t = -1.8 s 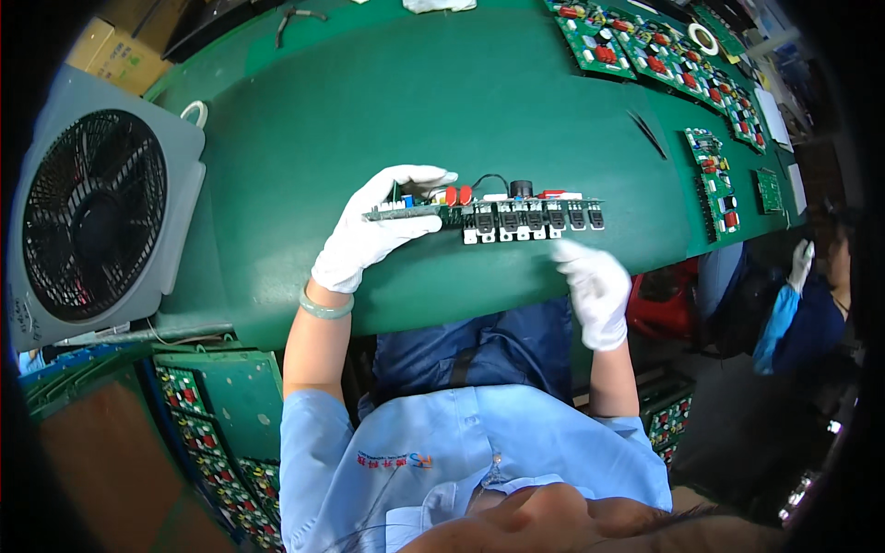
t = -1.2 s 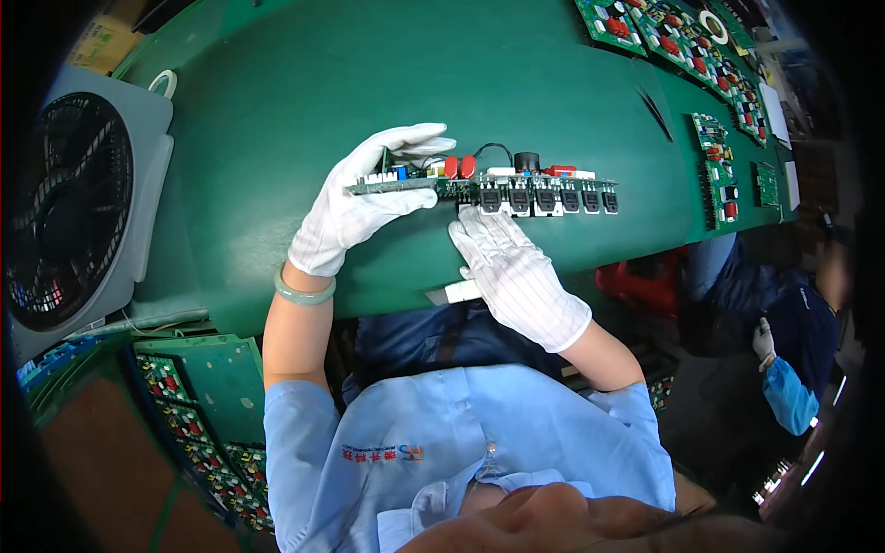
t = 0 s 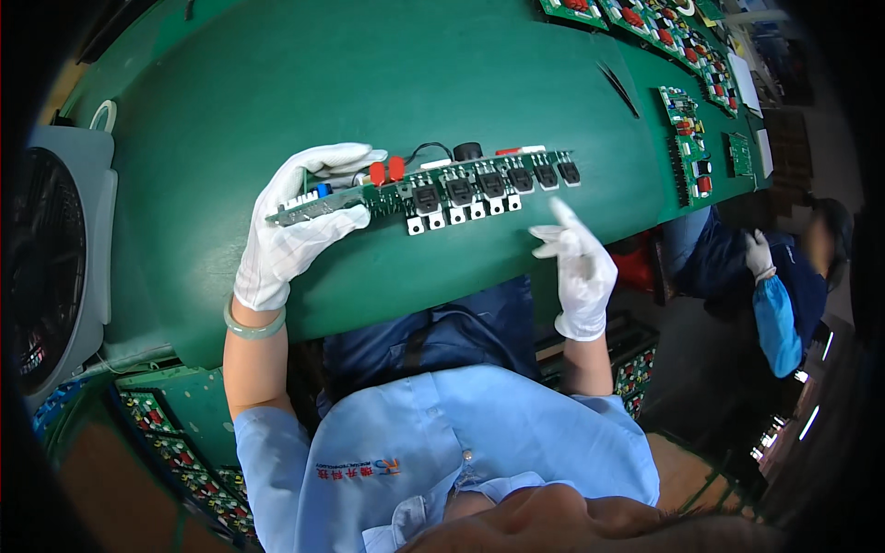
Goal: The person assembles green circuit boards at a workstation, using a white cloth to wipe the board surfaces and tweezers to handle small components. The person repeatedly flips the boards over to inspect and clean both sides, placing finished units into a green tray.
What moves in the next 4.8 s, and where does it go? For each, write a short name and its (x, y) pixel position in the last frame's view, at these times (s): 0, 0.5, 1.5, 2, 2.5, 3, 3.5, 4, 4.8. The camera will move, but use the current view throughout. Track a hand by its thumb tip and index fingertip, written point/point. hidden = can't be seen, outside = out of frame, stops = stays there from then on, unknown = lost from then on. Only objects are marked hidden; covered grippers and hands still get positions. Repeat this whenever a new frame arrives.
green circuit board with transistor rows: (429, 189) (436, 192) (443, 204) (439, 204) (441, 200) (440, 203) (447, 197) (437, 189) (417, 208)
blade with white taped handle: (527, 261) (563, 226) (510, 258) (458, 254) (452, 261) (469, 252) (457, 259) (445, 252) (500, 260)
left hand: (366, 218)/(354, 149) (381, 238)/(367, 180) (390, 247)/(376, 190) (391, 243)/(373, 187) (388, 238)/(369, 183) (390, 244)/(373, 188) (384, 236)/(366, 184) (364, 222)/(349, 176) (364, 236)/(348, 210)
right hand: (552, 239)/(545, 217) (550, 243)/(552, 219) (496, 250)/(504, 229) (467, 265)/(468, 238) (466, 271)/(464, 252) (470, 264)/(469, 244) (460, 263)/(455, 246) (453, 269)/(454, 248) (498, 268)/(508, 248)

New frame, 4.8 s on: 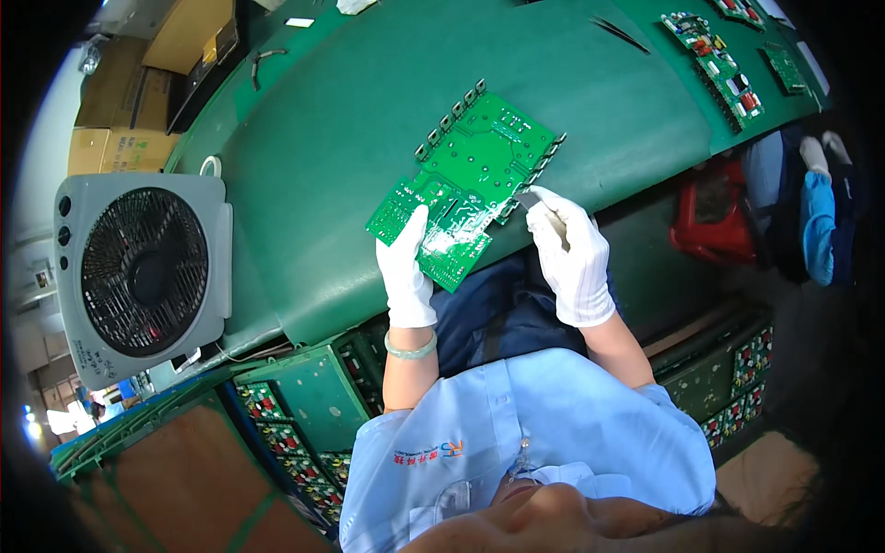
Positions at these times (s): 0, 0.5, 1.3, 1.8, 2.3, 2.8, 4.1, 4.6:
green circuit board with transistor rows: (463, 182) (463, 183) (466, 183) (464, 183) (465, 184) (468, 184) (486, 181) (436, 135)
blade with white taped handle: (539, 210) (534, 215) (534, 216) (532, 215) (531, 219) (562, 226) (584, 236) (576, 184)
left hand: (422, 210)/(410, 195) (418, 212)/(409, 196) (416, 212)/(410, 194) (418, 213)/(411, 195) (417, 213)/(410, 197) (426, 217)/(413, 197) (453, 231)/(432, 193) (392, 136)/(399, 125)
right hand: (540, 218)/(542, 198) (536, 225)/(537, 218) (541, 225)/(544, 223) (541, 227)/(543, 222) (540, 233)/(540, 225) (567, 238)/(565, 228) (557, 238)/(561, 192) (566, 183)/(564, 167)

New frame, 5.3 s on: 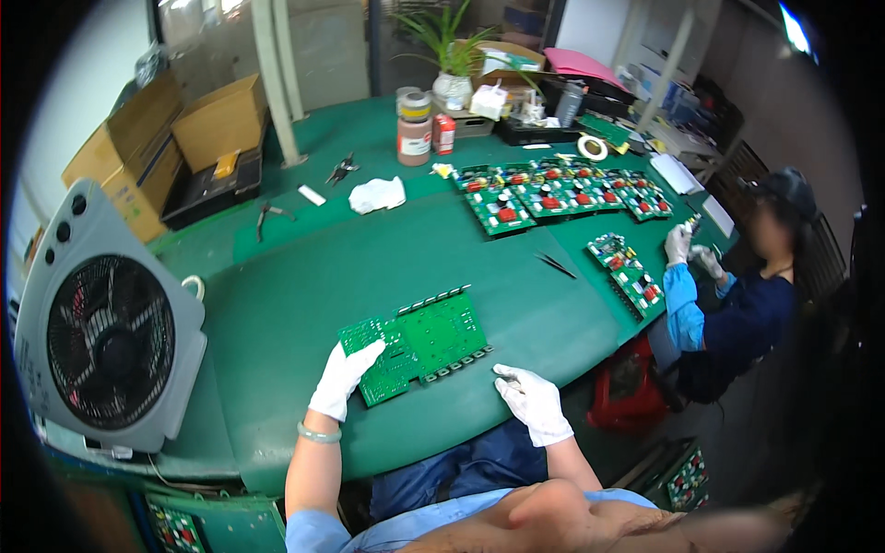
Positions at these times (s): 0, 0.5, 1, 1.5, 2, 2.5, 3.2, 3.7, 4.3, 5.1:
blade with white taped handle: (509, 380) (511, 385) (498, 365) stops
black tweezers: (556, 265) (556, 265) (556, 265) (554, 263) (552, 286) (501, 343) (440, 348) (431, 347) (421, 346) (412, 347)
left hand: (381, 345)/(380, 332) (387, 360)/(379, 331) (391, 360)/(381, 322) (367, 338)/(331, 299) (427, 384)/(419, 369) (415, 385)/(416, 375) (406, 387)/(417, 379) (410, 382)/(413, 372) (414, 386)/(413, 377) (406, 381)/(408, 374)
right hand: (501, 385)/(502, 371) (493, 389)/(496, 368) (500, 379)/(491, 359) (556, 283)/(572, 259) (561, 288)/(566, 282) (511, 341)/(514, 336) (437, 353)/(443, 352) (430, 349)/(436, 347) (423, 353)/(426, 350) (410, 351)/(419, 355)

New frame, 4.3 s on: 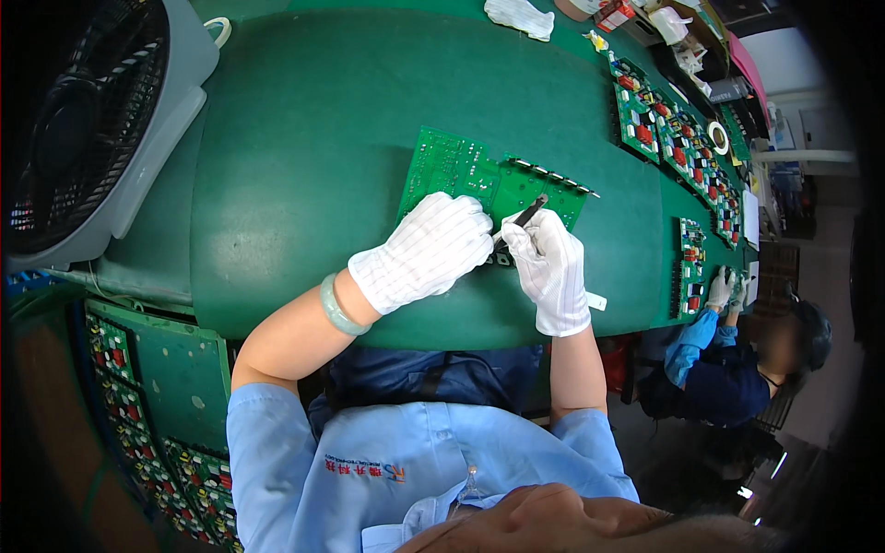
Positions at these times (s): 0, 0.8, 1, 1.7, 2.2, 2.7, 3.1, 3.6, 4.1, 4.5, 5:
blade with white taped handle: (595, 300) (595, 300) (595, 300) (595, 300) (595, 300) (595, 300) (595, 300) (595, 300) (595, 300) (595, 300) (567, 291)
black tweezers: (520, 221) (506, 215) (512, 215) (513, 217) (515, 219) (514, 212) (511, 219) (516, 220) (550, 202) (665, 249) (648, 243)
left hand: (471, 256)/(478, 247) (464, 246)/(475, 241) (463, 246)/(474, 242) (464, 247)/(473, 242) (470, 247)/(471, 245) (469, 246)/(478, 241) (471, 245)/(479, 242) (470, 245)/(475, 241) (471, 240)/(481, 241) (471, 247)/(484, 244) (475, 250)/(495, 237)
right hand: (512, 228)/(517, 225) (494, 214)/(498, 223) (496, 219)/(514, 229) (501, 203)/(522, 202) (510, 197)/(499, 205) (504, 199)/(514, 170) (510, 200)/(497, 180) (522, 189)/(506, 171) (582, 158)/(565, 131) (689, 249)/(691, 235) (558, 303)/(572, 281)

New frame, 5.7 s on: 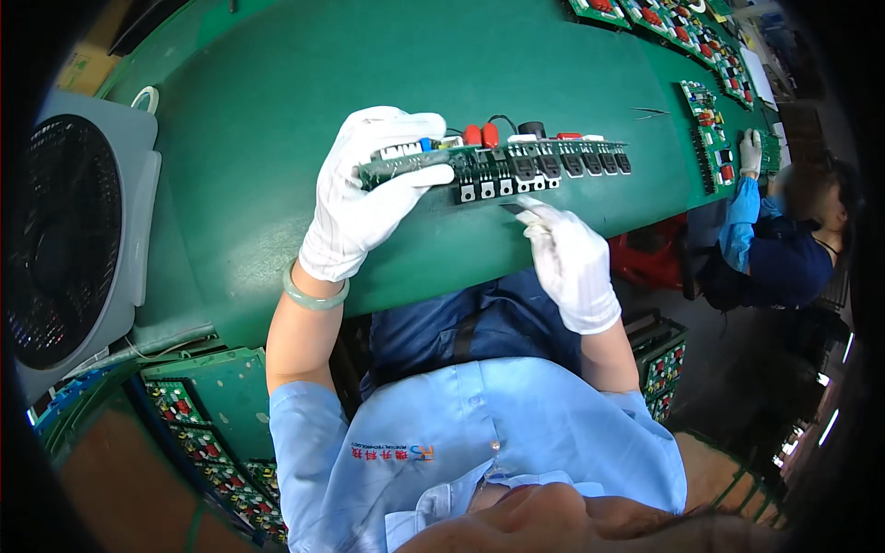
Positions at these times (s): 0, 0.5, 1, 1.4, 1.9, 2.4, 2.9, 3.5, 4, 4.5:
green circuit board with transistor rows: (492, 163) (486, 152) (484, 152) (483, 152) (482, 150) (480, 150) (480, 147) (447, 142) (455, 118) (456, 117)
blade with white taped handle: (523, 213) (499, 201) (487, 201) (484, 195) (482, 196) (472, 201) hidden hidden (584, 151) (583, 159)
right hand: (536, 230)/(531, 203) (516, 224)/(516, 197) (512, 228)/(511, 198) (516, 225)/(509, 195) (515, 230)/(509, 199) (509, 228)/(504, 205) (488, 276)/(479, 265) (522, 249)/(517, 226) (526, 170)/(530, 134) (531, 155)/(520, 110)

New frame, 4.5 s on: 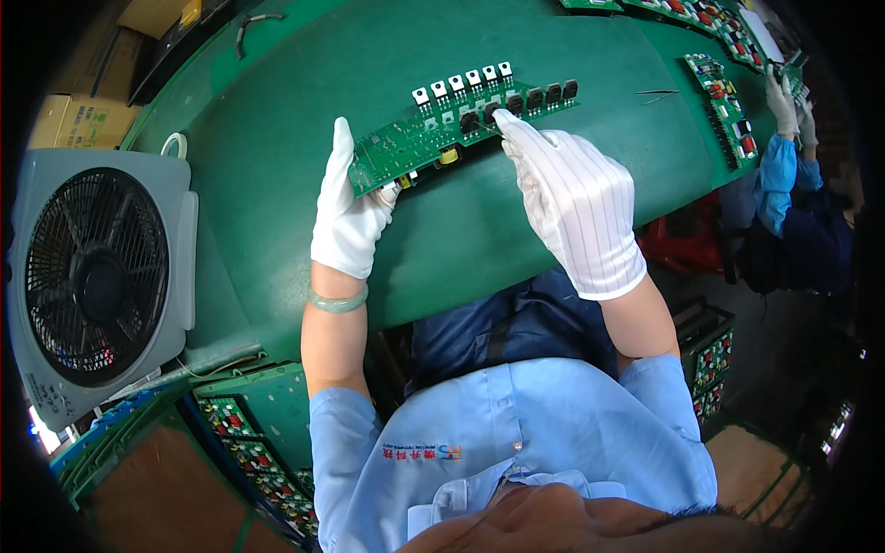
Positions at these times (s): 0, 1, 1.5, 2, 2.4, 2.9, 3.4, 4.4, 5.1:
green circuit board with transistor rows: (459, 131) (462, 145) (487, 163) (508, 176) (514, 181) (528, 200) (540, 209) (499, 170) (481, 150)
blade with white taped handle: (527, 164) (528, 171) (549, 206) (564, 233) (543, 219) (566, 248) (588, 279) (538, 229) (559, 229)
left hand: (333, 126)/(380, 133) (363, 136)/(401, 124) (441, 207)/(424, 150) (445, 235)/(446, 189) (451, 239)/(460, 194) (467, 252)/(483, 217) (476, 257)/(496, 226) (450, 212)/(442, 164) (423, 175)/(416, 136)
right hand: (528, 160)/(507, 119) (539, 176)/(508, 187) (564, 234)/(572, 265) (554, 233)/(565, 238) (554, 236)/(550, 213) (555, 245)/(551, 232) (535, 232)/(534, 246) (553, 242)/(547, 218) (554, 238)/(544, 219)

